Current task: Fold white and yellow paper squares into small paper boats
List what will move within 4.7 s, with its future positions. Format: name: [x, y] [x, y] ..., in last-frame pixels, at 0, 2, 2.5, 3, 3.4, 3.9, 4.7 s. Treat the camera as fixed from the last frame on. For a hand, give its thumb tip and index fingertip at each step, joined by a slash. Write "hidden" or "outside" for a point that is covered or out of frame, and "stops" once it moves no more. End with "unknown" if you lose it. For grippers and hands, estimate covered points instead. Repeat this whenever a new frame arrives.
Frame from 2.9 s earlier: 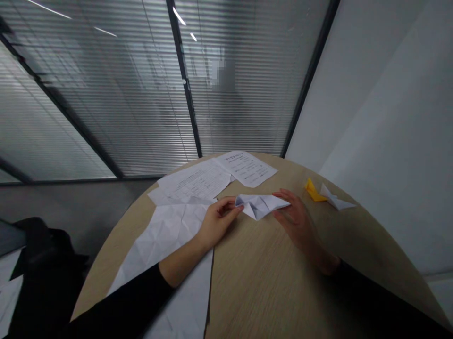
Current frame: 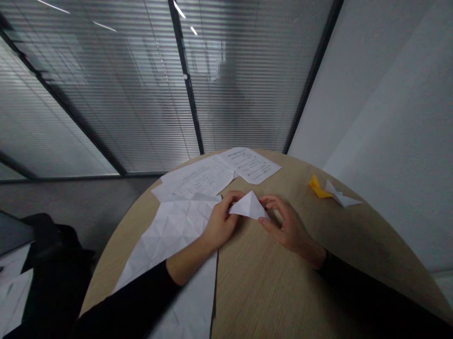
large white origami paper: [249, 206] [251, 201] [258, 205] [253, 202] [251, 198] [252, 204] [256, 221]
left hand: [237, 215]/[246, 202] [240, 195]/[238, 191] [257, 218]/[250, 201] [234, 202]/[235, 197] [239, 207]/[243, 195] [250, 213]/[250, 195] [259, 223]/[250, 199]

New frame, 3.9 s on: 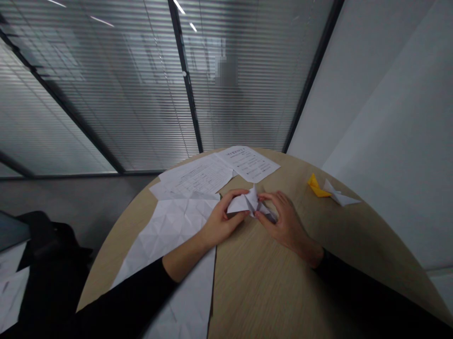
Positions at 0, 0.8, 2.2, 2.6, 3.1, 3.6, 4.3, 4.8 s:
large white origami paper: [251, 202] [254, 220] [177, 278] [153, 296] [171, 253] stops
yellow origami paper: [317, 187] [317, 187] [317, 187] [317, 187] [317, 187] [315, 186] [254, 204] [257, 208]
left hand: [248, 212]/[249, 194] [257, 221]/[249, 198] unknown
right hand: [258, 212]/[257, 199] [260, 214]/[260, 214] [192, 202]/[197, 202] [162, 270]/[149, 244] [214, 209]/[205, 192] [319, 192]/[316, 186] [264, 209]/[262, 203] [265, 211]/[261, 205]

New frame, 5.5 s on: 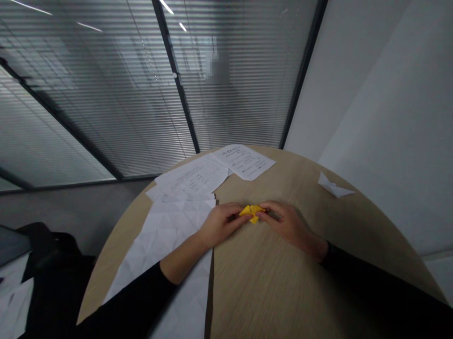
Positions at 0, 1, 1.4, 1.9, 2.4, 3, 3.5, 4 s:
yellow origami paper: [253, 213] [254, 221] [256, 218] [254, 223] [248, 212] [250, 210] [250, 208] [251, 205]
left hand: [251, 216]/[248, 221] [252, 217]/[254, 222] [251, 217]/[254, 219] [252, 219]/[253, 222] [244, 205]/[246, 209] [253, 221]/[245, 209] [241, 216]/[242, 209] [241, 215]/[246, 205]
right hand: [257, 214]/[254, 212] [253, 216]/[254, 215] [256, 212]/[259, 214] [252, 219]/[256, 220] [255, 222]/[249, 212] [255, 217]/[258, 220] [258, 213]/[256, 207] [258, 212]/[255, 202]

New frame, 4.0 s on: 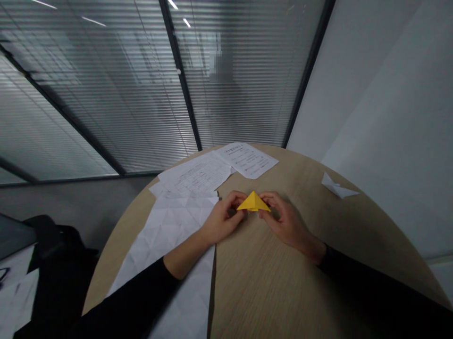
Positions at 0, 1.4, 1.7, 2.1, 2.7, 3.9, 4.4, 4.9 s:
yellow origami paper: [253, 202] [253, 212] [250, 211] [251, 207] [252, 207] [250, 205] [253, 213] [251, 198]
left hand: [243, 213]/[248, 202] [253, 211]/[249, 208] [249, 205]/[251, 206] [249, 209]/[247, 196] [247, 209]/[248, 197] [247, 204]/[249, 206] [253, 212]/[251, 204] [247, 203]/[242, 194]
right hand: [261, 210]/[258, 200] [260, 207]/[257, 207] [258, 209]/[256, 211] [256, 211]/[254, 203] [254, 214]/[254, 198] [259, 208]/[259, 195] [258, 209]/[257, 207] [262, 209]/[257, 196]

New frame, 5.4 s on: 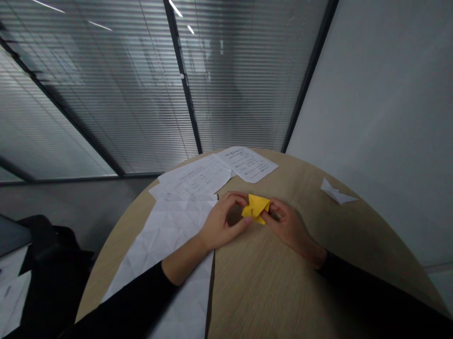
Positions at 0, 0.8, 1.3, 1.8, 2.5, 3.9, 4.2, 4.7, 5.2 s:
yellow origami paper: [256, 208] [252, 209] [252, 206] [251, 206] [259, 208] [227, 217] [181, 249] [170, 250] [170, 233]
left hand: [252, 218]/[247, 209] [240, 212]/[239, 210] [238, 211]/[243, 206] [245, 215]/[246, 204] [248, 213]/[247, 203] [201, 226]/[196, 250] [146, 278]/[140, 308] [185, 295]/[196, 258] [200, 289]/[195, 237]

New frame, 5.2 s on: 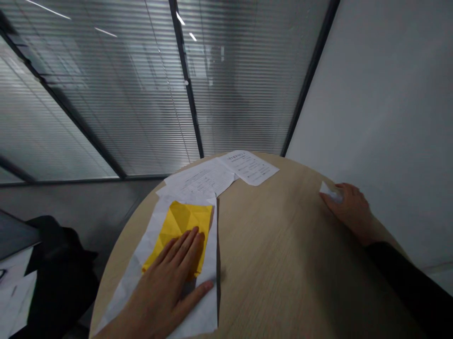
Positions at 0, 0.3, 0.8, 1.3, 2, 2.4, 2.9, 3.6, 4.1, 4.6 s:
small white origami paper: [331, 192] [314, 192] [264, 206] [265, 210] [264, 206] [265, 211] [264, 215] [262, 216] [262, 211] [258, 208]
left hand: [208, 284]/[204, 234] [247, 241]/[244, 214] [259, 210]/[256, 212] [260, 212]/[261, 203] [259, 211]/[260, 199] [260, 215]/[263, 207] [261, 216]/[261, 215] [258, 209]/[257, 209] [264, 223]/[255, 208] [255, 213]/[251, 215]
right hand: [323, 193]/[332, 186] [310, 196]/[311, 191] [263, 216]/[260, 205] [265, 218]/[262, 204] [269, 208]/[267, 203] [267, 213]/[263, 209] [264, 216]/[264, 218] [263, 220]/[257, 215] [265, 217]/[267, 220] [262, 214]/[263, 216]

